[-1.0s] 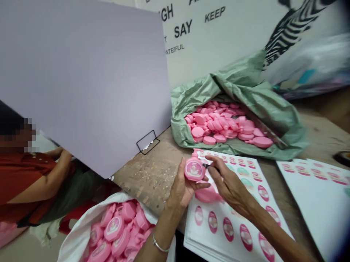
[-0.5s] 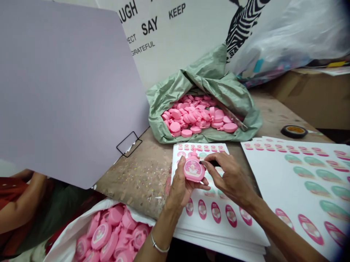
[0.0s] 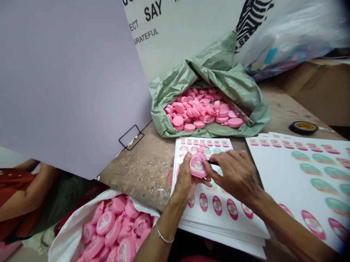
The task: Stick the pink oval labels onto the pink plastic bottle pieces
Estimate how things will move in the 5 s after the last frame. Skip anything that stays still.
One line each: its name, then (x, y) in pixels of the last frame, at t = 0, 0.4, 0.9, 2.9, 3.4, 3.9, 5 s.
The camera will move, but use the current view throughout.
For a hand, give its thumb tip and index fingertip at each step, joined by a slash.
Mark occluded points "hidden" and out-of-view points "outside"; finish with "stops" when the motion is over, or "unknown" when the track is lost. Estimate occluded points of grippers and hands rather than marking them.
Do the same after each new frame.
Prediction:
pink plastic bottle piece: (199, 164) (191, 160) (198, 164) (202, 167) (201, 168) (200, 169) (200, 172)
small black blade tool: (213, 162) (229, 154) (218, 170) (219, 173) (214, 173) (220, 173) hidden
pink oval label: (199, 165) (191, 161) (198, 165) (201, 164) (199, 168) (201, 170) (203, 173)
left hand: (191, 152)/(207, 162) (183, 151)/(197, 159) (189, 155)/(200, 155) (193, 157)/(203, 159) unknown
right hand: (207, 161)/(210, 162) (219, 156)/(220, 150) (207, 161)/(202, 156) (206, 168)/(203, 162) (202, 166)/(203, 168) (203, 166)/(205, 171) (201, 173)/(204, 173)

